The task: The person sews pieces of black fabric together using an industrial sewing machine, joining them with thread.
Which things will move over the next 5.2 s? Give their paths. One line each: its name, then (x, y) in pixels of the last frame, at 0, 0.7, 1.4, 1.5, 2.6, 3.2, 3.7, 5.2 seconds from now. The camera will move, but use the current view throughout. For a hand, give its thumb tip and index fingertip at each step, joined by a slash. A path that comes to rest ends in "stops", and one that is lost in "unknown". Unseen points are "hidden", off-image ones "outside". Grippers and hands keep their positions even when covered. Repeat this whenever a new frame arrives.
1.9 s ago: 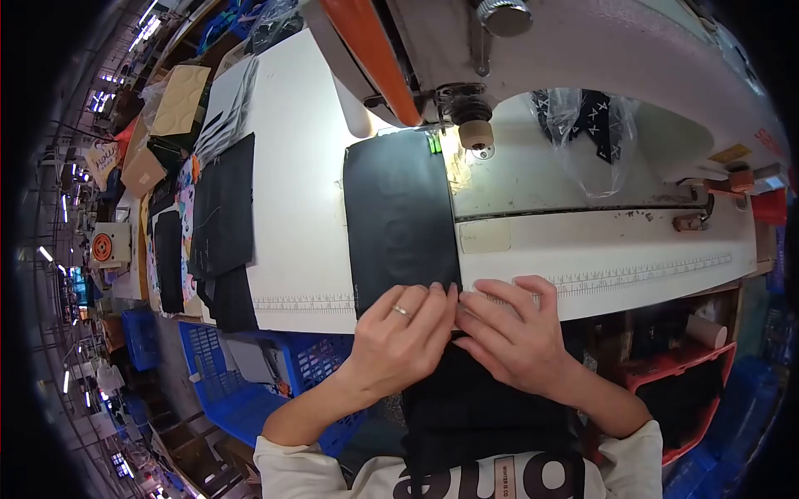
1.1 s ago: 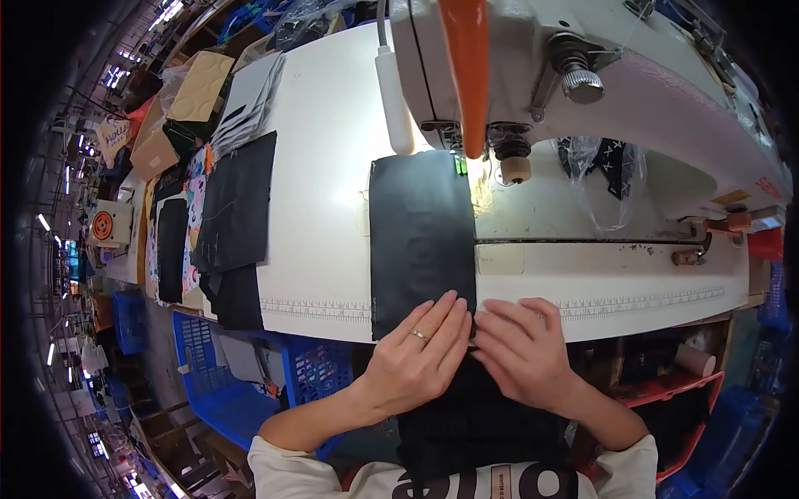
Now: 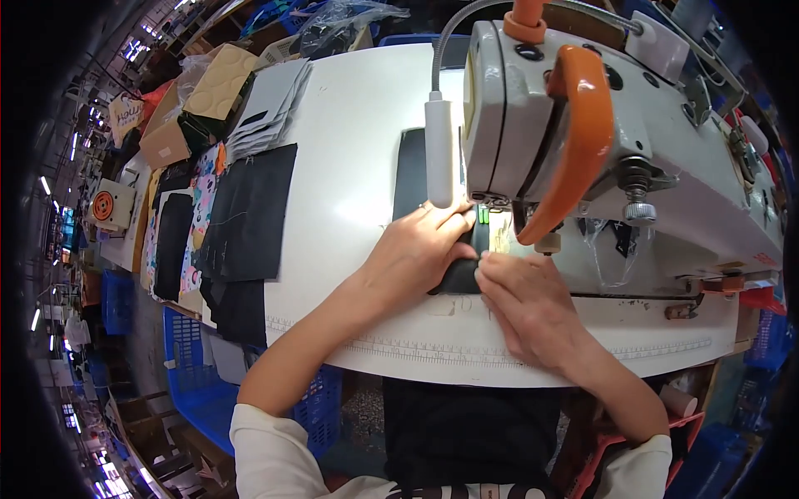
black rectangular fabric panel: (437, 212) (437, 198) (428, 158) (427, 157) (403, 254) stops
small black fabric tag: hidden hidden hidden hidden hidden (620, 247) (485, 263) (479, 251)
left hand: (467, 254)/(467, 226) (451, 279)/(471, 258) (446, 229)/(470, 210) (445, 228)/(470, 211) (439, 246)/(440, 239) (472, 262)/(473, 252) (476, 262)/(471, 261) (465, 251)/(462, 242)
right hand: (493, 303)/(483, 277) (498, 283)/(486, 260) (491, 282)/(485, 246) (491, 282)/(485, 247) (623, 233)/(627, 222) (623, 252)/(620, 244) (498, 284)/(499, 274) (489, 311)/(486, 288)

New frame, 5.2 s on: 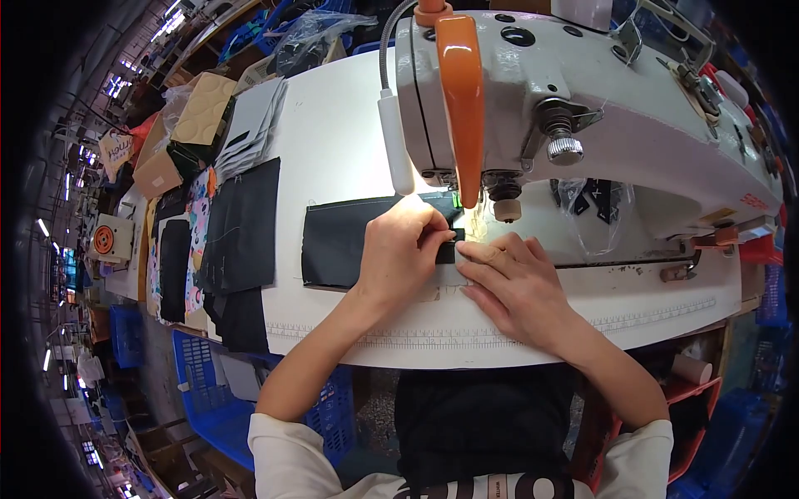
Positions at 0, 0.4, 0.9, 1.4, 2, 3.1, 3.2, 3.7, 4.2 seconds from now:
black rectangular fabric panel: (378, 242) (382, 242) (381, 240) (379, 244) (378, 243) (375, 235) (375, 225) (372, 210) (374, 195)
left hand: (442, 236)/(437, 228) (427, 270)/(445, 249) (425, 276)/(451, 251) (433, 295)/(455, 253) (434, 287)/(444, 272) (442, 277)/(448, 251) (442, 266)/(448, 241) (430, 258)/(443, 241) (430, 232)/(441, 223)
right hand: (472, 292)/(465, 269) (473, 289)/(470, 272) (476, 282)/(472, 270) (492, 278)/(482, 267) (483, 300)/(474, 283) (476, 295)/(467, 273) (474, 287)/(464, 262) (472, 277)/(463, 248) (468, 263)/(464, 229)

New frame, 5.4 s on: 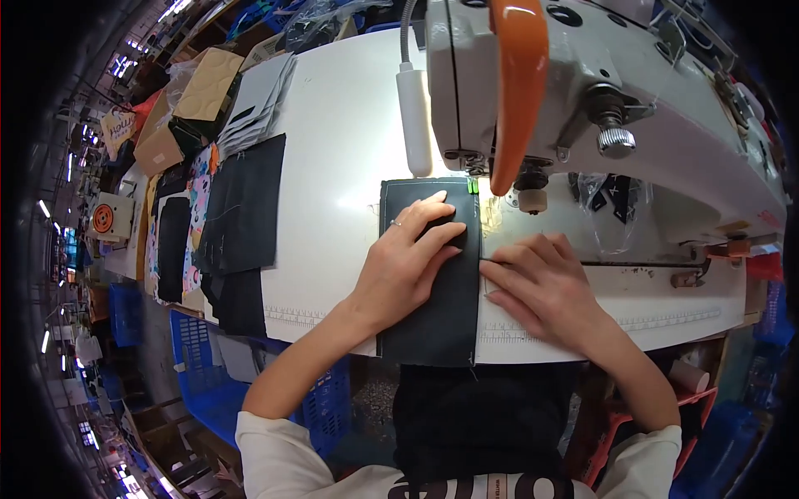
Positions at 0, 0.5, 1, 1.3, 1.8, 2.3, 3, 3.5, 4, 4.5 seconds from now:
black rectangular fabric panel: (429, 272) (429, 271) (429, 271) (430, 273) (429, 273) (432, 224) (432, 221) (432, 184) (413, 129) (408, 129)
left hand: (454, 254)/(465, 226) (451, 264)/(463, 248) (453, 273)/(464, 261) (459, 277)/(465, 260) (458, 280)/(466, 238) (461, 222)/(454, 183) (453, 312)/(462, 289) (448, 251)/(456, 231) (447, 182)/(445, 171) (444, 189)/(436, 178)
right hand: (497, 294)/(492, 267) (499, 301)/(492, 274) (493, 312)/(485, 288) (497, 321)/(487, 298) (489, 321)/(480, 298) (494, 261)/(479, 241) (499, 325)/(484, 304) (495, 286)/(481, 259) (488, 268)/(477, 224) (492, 271)/(482, 229)

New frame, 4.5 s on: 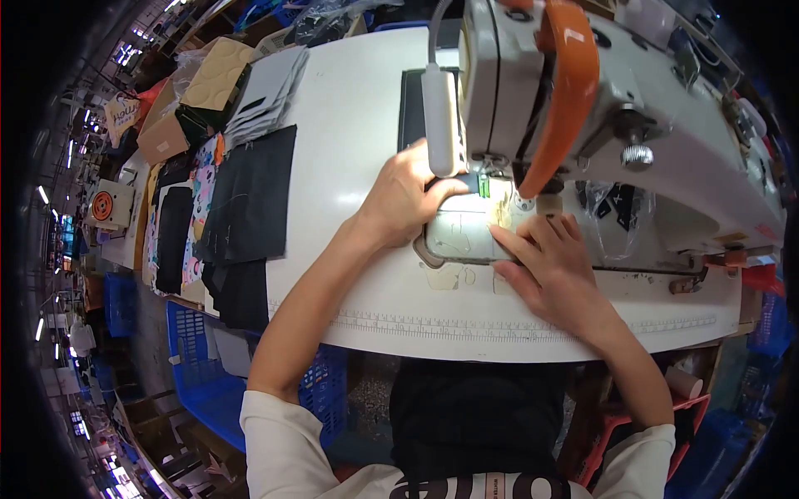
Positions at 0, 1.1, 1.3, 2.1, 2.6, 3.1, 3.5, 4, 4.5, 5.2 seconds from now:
black rectangular fabric panel: (421, 128) (394, 141) (425, 71) (413, 59) stops
gray fabric panel with black patch: hidden (262, 84) (262, 84) (255, 78) (260, 133) (397, 261) (402, 264) (417, 264) (440, 306) (406, 294)
narrow black fabric strip: hidden hidden hidden hidden hidden hidden hidden hidden (642, 368) (476, 377)
left hand: (458, 190)/(450, 179) (377, 221)/(395, 188) (407, 124)/(420, 105) (235, 139)/(235, 110) (226, 149)/(227, 120) (291, 236)/(287, 220) (357, 267)/(355, 251) (386, 284)/(385, 257) (453, 354)/(461, 324) (458, 365)/(479, 338)
right hand: (501, 271)/(493, 231) (530, 304)/(523, 276) (495, 303)/(483, 273) (276, 90)/(271, 92) (301, 159)/(286, 152) (587, 364)/(591, 349) (624, 430)/(626, 436) (643, 431)/(638, 444) (631, 389)/(628, 387) (492, 356)/(474, 373)

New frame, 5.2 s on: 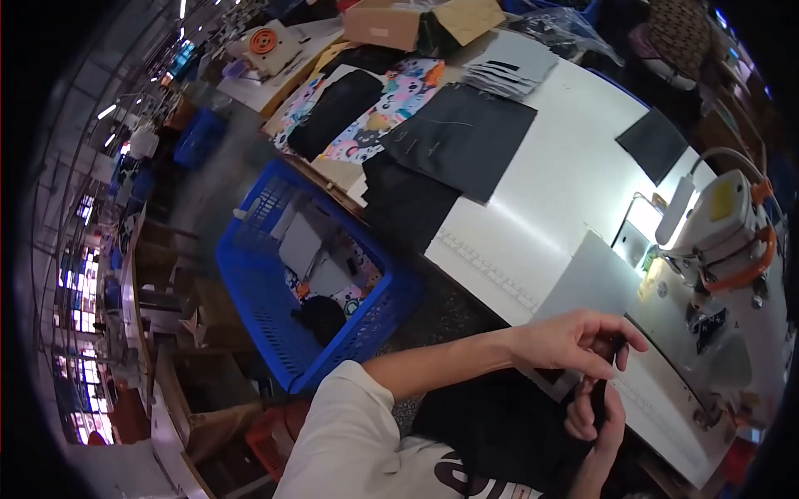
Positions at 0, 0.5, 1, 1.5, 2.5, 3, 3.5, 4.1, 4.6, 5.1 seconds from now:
gray fabric panel with black patch: (587, 297) (587, 297) (587, 315) (588, 314) (590, 312) (590, 383) hidden hidden hidden hidden
narrow black fabric strip: (602, 387) (595, 377) (607, 326) (608, 326) (609, 326) hidden hidden hidden hidden hidden
black fabric panel with loose threads: (459, 137) (459, 137) (459, 137) (459, 137) (531, 186) (592, 314) (597, 319) (586, 315) (599, 299) (593, 299)
left hand: (616, 367)/(631, 357) (623, 333)/(618, 324) (629, 275)/(623, 268) (631, 280)/(620, 274) (504, 147)/(486, 118) (585, 291)/(578, 260) (611, 272)/(630, 240) (636, 273)/(627, 269) (642, 254)/(636, 251) (564, 371)/(574, 370)
right hand: (608, 379)/(592, 385) (573, 415)/(580, 392) (588, 373)/(597, 347) (585, 381)/(597, 352) (595, 363)/(612, 339) (601, 366)/(616, 352) (596, 367)/(610, 352) (597, 366)/(613, 350) (618, 342)/(629, 327) (613, 340)/(624, 324)

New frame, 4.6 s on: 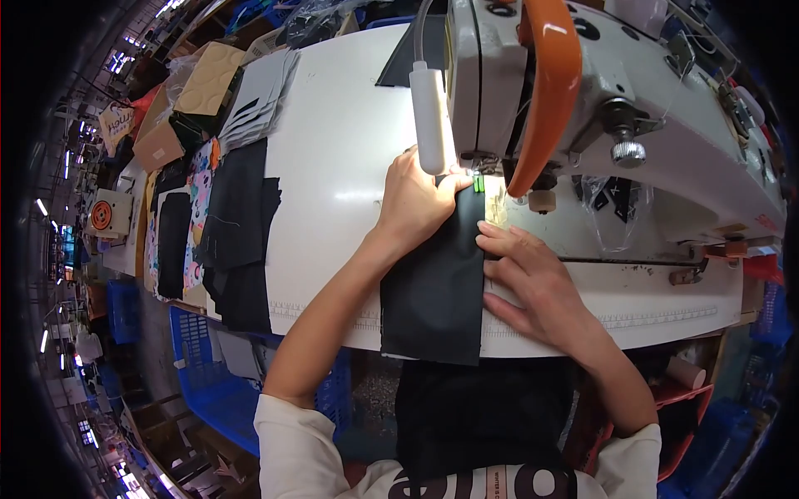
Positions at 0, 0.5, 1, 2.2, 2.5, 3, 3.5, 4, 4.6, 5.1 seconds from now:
black fabric panel with loose threads: (433, 268) (432, 269) (434, 269) (435, 255) (435, 254) (436, 254) (436, 258) (436, 258) (435, 205) (426, 162)
left hand: (461, 181)/(452, 183) (453, 357)/(458, 353) (473, 254)/(474, 207) (459, 338)/(471, 318) (456, 338)/(473, 323) (453, 343)/(473, 322) (454, 350)/(468, 331) (456, 310)/(463, 273) (462, 250)/(462, 212) (451, 199)/(455, 174)
right hand: (492, 293)/(490, 273) (485, 295)/(483, 274) (525, 294)/(522, 270) (480, 363)/(482, 343) (479, 369)/(481, 344) (478, 370)/(484, 342) (479, 367)/(486, 349) (484, 359)/(482, 334) (484, 307)/(480, 280) (498, 240)/(482, 219)

